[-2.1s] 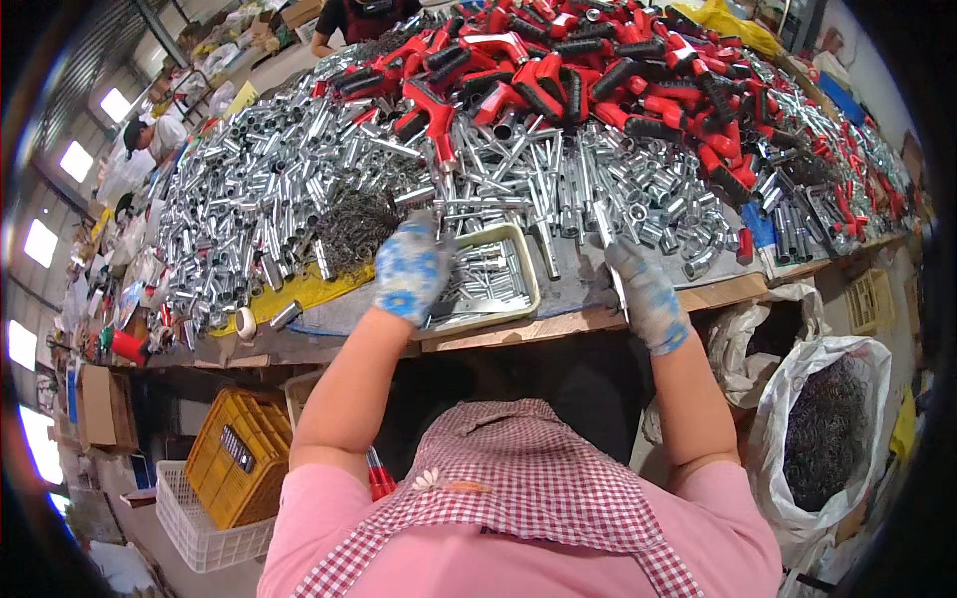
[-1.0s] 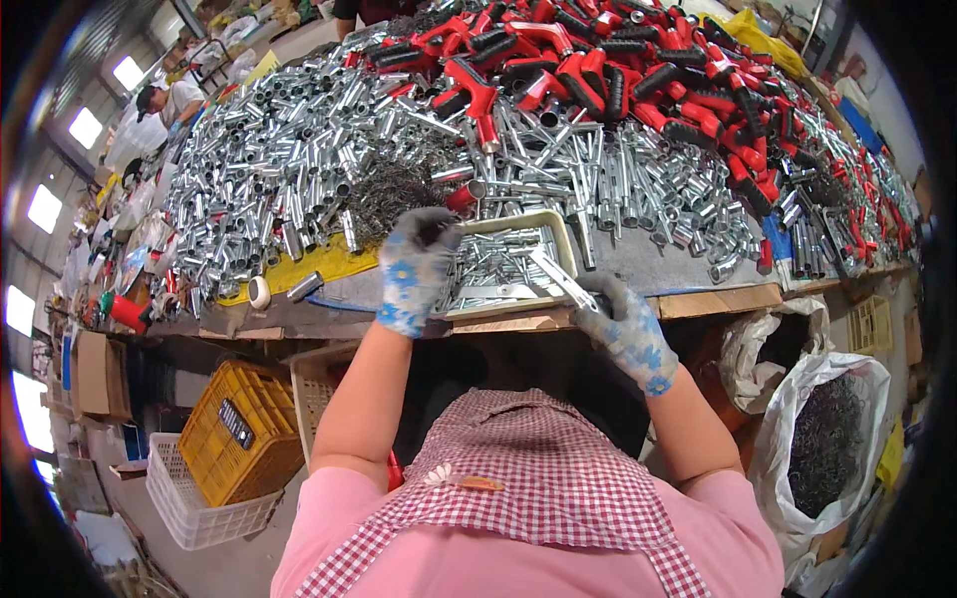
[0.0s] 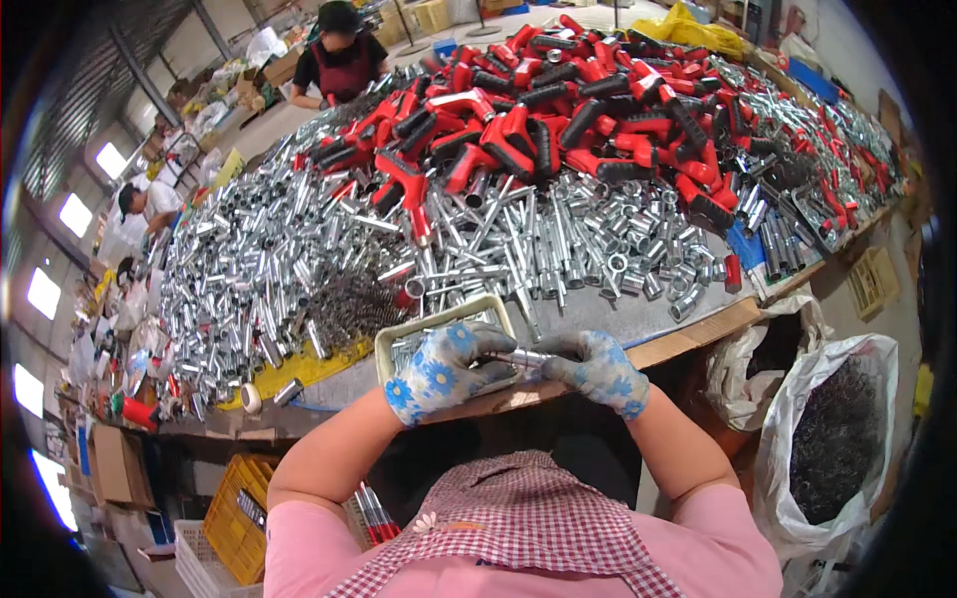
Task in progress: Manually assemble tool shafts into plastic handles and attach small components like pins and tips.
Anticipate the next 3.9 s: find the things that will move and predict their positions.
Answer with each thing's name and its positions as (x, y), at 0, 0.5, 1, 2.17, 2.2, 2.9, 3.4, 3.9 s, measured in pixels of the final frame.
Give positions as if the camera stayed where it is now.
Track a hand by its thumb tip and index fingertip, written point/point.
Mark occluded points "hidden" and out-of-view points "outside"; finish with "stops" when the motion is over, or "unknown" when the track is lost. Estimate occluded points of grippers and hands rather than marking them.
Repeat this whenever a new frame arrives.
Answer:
slotted steel shaft: (526, 359) (567, 311) (547, 343) (550, 319) (545, 317) (529, 373) (510, 424) (505, 451)
long steel outer tube: hidden hidden hidden hidden hidden (382, 360) (382, 394) (428, 457)
red and black pistol-grip handle: hidden hidden hidden (491, 131) (482, 127) (358, 249) stops
left hand: (507, 374)/(512, 348) (565, 296)/(577, 247) (677, 201)/(672, 186) (505, 166)/(521, 143) (493, 167)/(516, 136) (360, 361)/(388, 370) (355, 394)/(369, 368) (405, 439)/(413, 442)
right hand: (541, 369)/(533, 352) (573, 324)/(567, 312) (541, 356)/(550, 338) (552, 340)/(555, 319) (551, 340)/(554, 319) (544, 397)/(545, 367) (524, 450)/(526, 418) (521, 470)/(512, 435)

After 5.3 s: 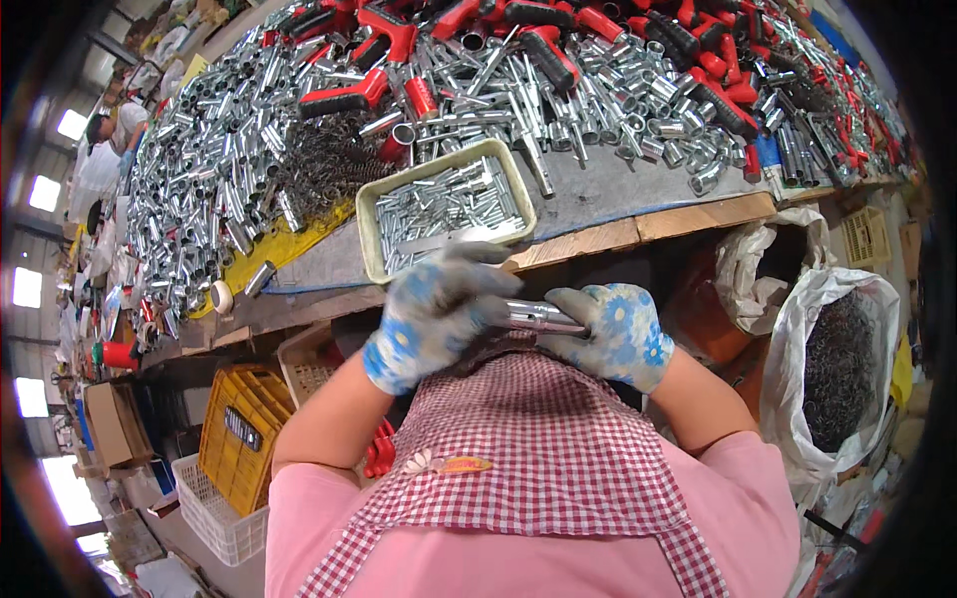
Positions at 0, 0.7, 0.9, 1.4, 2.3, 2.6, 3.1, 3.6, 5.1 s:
long steel outer tube: (516, 314) (515, 357) (516, 353) (519, 328) (503, 296) (517, 287) (511, 284) (506, 313) hidden
red metal sleeve: (396, 144) (396, 144) (396, 144) (396, 144) (396, 144) (380, 124) (398, 203) (461, 264) (404, 298)
left hand: (500, 307)/(502, 287) (505, 383)/(484, 355) (502, 381)/(486, 346) (504, 359)/(498, 295) (481, 234)/(476, 153) (401, 126)/(381, 112) (372, 200)/(399, 180) (472, 291)/(497, 267) (431, 312)/(430, 313)
right hand: (549, 342)/(557, 302) (533, 372)/(522, 330) (539, 364)/(522, 305) (553, 353)/(538, 309) (545, 336)/(536, 298) (556, 340)/(545, 294) (556, 328)/(530, 312) (521, 333)/(505, 333) (399, 136)/(414, 118)

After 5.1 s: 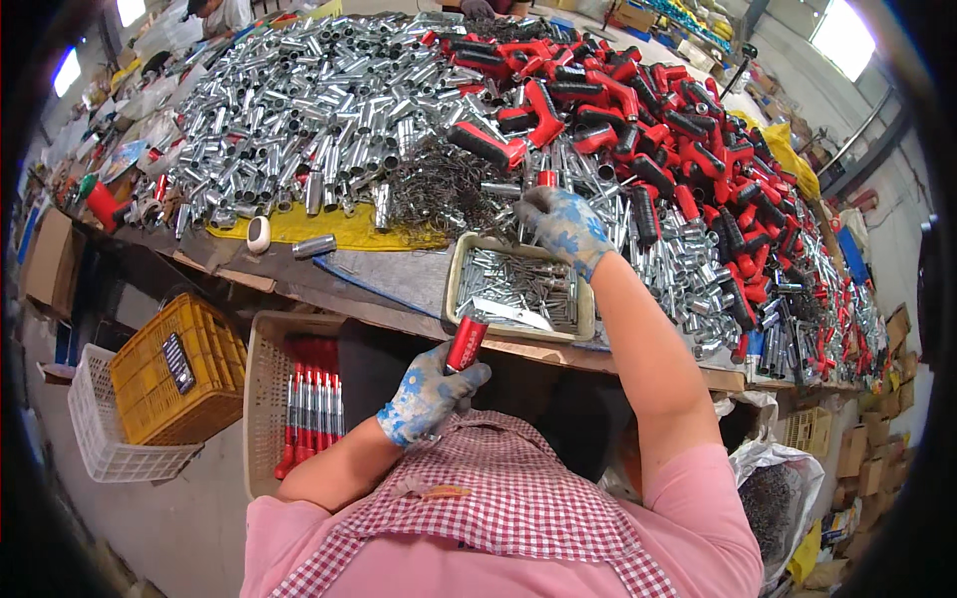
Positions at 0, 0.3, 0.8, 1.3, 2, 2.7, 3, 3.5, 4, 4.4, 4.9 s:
long steel outer tube: hidden hidden hidden hidden hidden (383, 341) (465, 390) (472, 409) (413, 346) (441, 286) (478, 403)
red metal sleeve: (465, 344) (468, 353) (466, 353) (482, 350) (479, 366) (504, 386) (509, 394) (510, 411) (507, 396) (496, 347) hidden
red and black pistol-grip handle: (644, 212) (644, 212) (644, 212) (644, 212) (611, 354) (566, 426) (591, 364) (584, 385) (559, 438) (543, 392) (513, 464)
dark coil spring: hidden hidden (507, 330) (517, 331) (525, 364) hidden hidden hidden hidden hidden hidden
left hand: (488, 367)/(479, 366) (487, 376)/(475, 377) (475, 368)/(457, 347) (487, 374)/(474, 350) (463, 381)/(458, 358) (457, 372)/(464, 356) (460, 406)/(459, 393) (470, 414)/(467, 406) (467, 380)/(473, 368) (420, 259)/(445, 258) (509, 478)/(522, 441)
right hand: (520, 210)/(529, 201) (508, 230)/(511, 230) (524, 332)/(513, 318) (578, 278)/(589, 213) (611, 378)/(599, 337) (551, 403)/(529, 399) (564, 405)/(544, 387) (568, 419)/(549, 393) (554, 419)/(533, 406) (528, 398)/(530, 355) (471, 418)/(434, 412)

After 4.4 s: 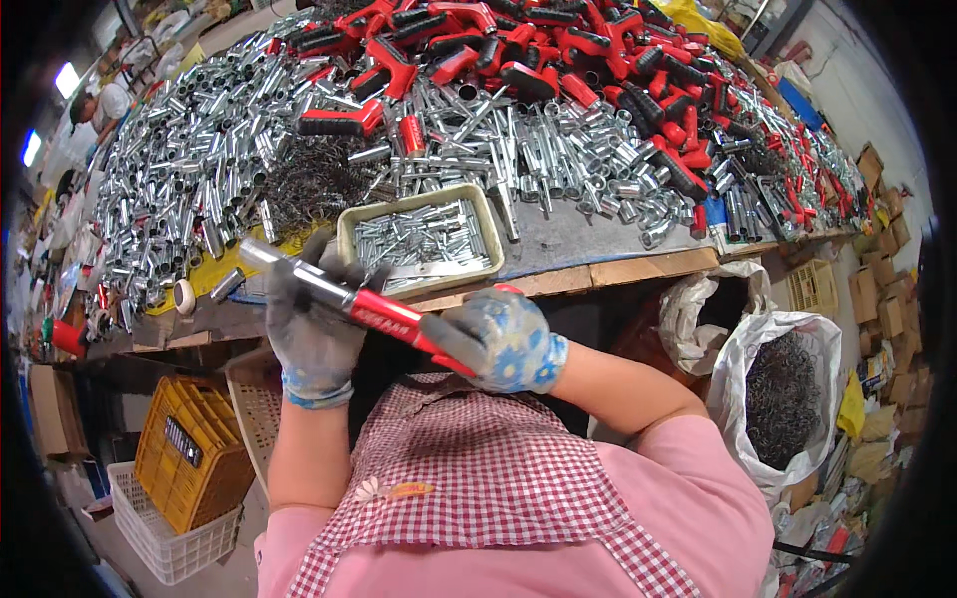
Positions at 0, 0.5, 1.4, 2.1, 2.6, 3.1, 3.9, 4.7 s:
long steel outer tube: (307, 278) (386, 379) (379, 364) (382, 357) hidden hidden hidden hidden
red and black pistol-grip handle: (461, 344) (436, 435) hidden hidden hidden hidden hidden (322, 406)
stepped steel tip: hidden hidden hidden (398, 334) (428, 347) (408, 347) (420, 366) (412, 331)
short steel collar: hidden hidden hidden hidden hidden hidden (439, 324) (457, 310)
left hand: (275, 263)/(301, 250) (411, 455)/(414, 411) (396, 396)/(397, 370) (405, 370)/(407, 343) (426, 359)/(439, 344) (419, 358)/(412, 335) (413, 383)/(419, 362) (406, 358)/(408, 329)
right hand: (454, 354)/(428, 311) (401, 393)/(371, 398) (401, 179)/(388, 176) (389, 345)/(369, 319) (442, 373)/(400, 294) (543, 212)/(541, 192) (457, 348)/(424, 304) (469, 330)/(448, 286)

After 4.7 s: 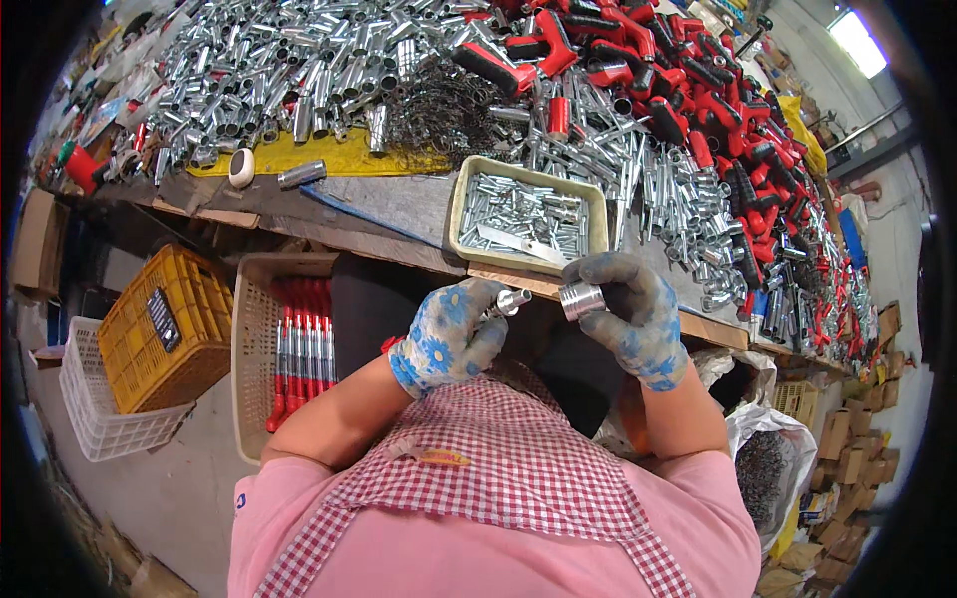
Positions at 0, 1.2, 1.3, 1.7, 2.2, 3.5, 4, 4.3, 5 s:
red and black pistol-grip handle: (390, 345) (405, 347) (405, 347) (408, 348) (410, 352) (551, 362) (544, 369) (544, 370) hidden
stepped steel tip: (510, 302) (550, 328) (562, 325) (561, 336) (556, 338) hidden hidden hidden hidden
short steel collar: (582, 300) (523, 330) (530, 328) (533, 338) (532, 338) hidden hidden hidden hidden
left hand: (492, 326)/(507, 299) (518, 352)/(525, 318) (518, 352)/(526, 319) (516, 359)/(531, 331) (518, 365)/(531, 330) (490, 334)/(506, 341) (537, 348)/(546, 352) (537, 350)/(545, 353) (508, 330)/(513, 334)
right hand: (584, 322)/(583, 275) (546, 341)/(537, 287) (557, 338)/(550, 281) (556, 339)/(553, 283) (529, 357)/(547, 326) (550, 366)/(541, 360) (534, 366)/(529, 360) (535, 370)/(531, 361) (497, 313)/(506, 302)

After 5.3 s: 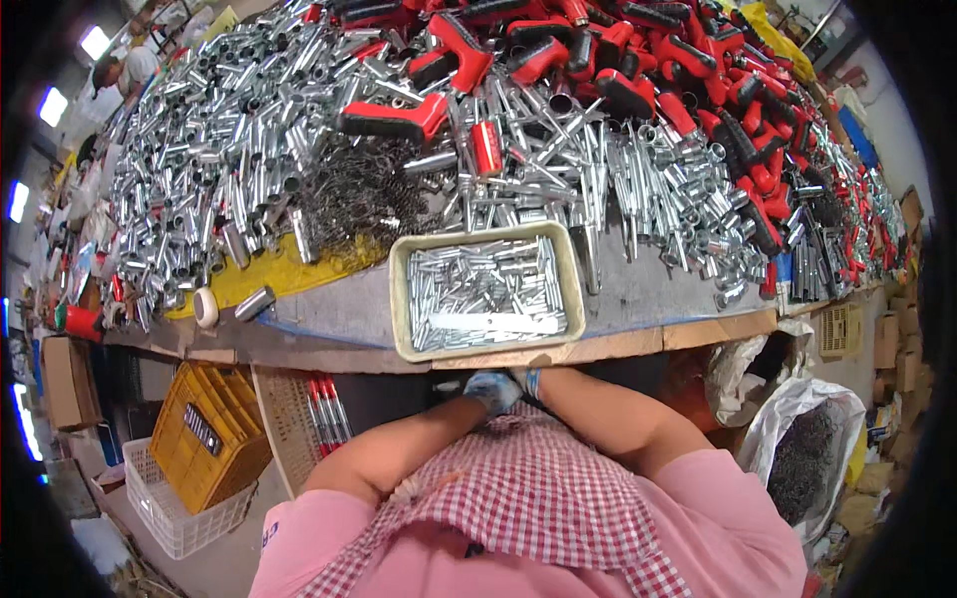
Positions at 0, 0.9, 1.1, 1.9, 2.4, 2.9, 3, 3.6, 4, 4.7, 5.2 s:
long steel outer tube: hidden (484, 372) (447, 397) (376, 438) (404, 410) hidden hidden hidden hidden hidden hidden
red metal sleeve: hidden (525, 392) (500, 411) (376, 408) (398, 381) hidden hidden hidden hidden hidden hidden
red and black pistol-grip handle: hidden (570, 415) (558, 441) (381, 365) (389, 348) hidden hidden hidden hidden hidden hidden
stepped steel tip: hidden (450, 357) (397, 384) hidden hidden hidden hidden hidden hidden hidden hidden
short steel collar: hidden (463, 362) (417, 390) hidden hidden hidden hidden hidden hidden hidden hidden
slotted steel shaft: hidden hidden hidden hidden hidden hidden hidden (666, 214) (563, 367) (536, 416) hidden
short steel tube: (304, 235) (304, 235) (304, 235) (304, 235) (304, 235) (304, 235) (304, 235) (304, 235) (345, 275) (522, 421) (557, 414)
left hand: (511, 402)/(507, 396) (450, 345)/(481, 351) (377, 345)/(389, 353) (388, 457)/(383, 453) (418, 434)/(413, 433) (399, 420)/(391, 412) (384, 414)/(376, 406) (307, 252)/(277, 231) (302, 251)/(260, 212) (525, 412)/(516, 390) (541, 415)/(548, 389)
right hand: (499, 352)/(504, 337) (578, 435)/(543, 398) (562, 437)/(524, 407) (374, 423)/(362, 442) (459, 434)/(451, 427) (451, 458)/(441, 431) (506, 396)/(490, 359) (657, 219)/(648, 168) (562, 403)/(531, 333) (522, 448)/(503, 364) (542, 433)/(526, 355)

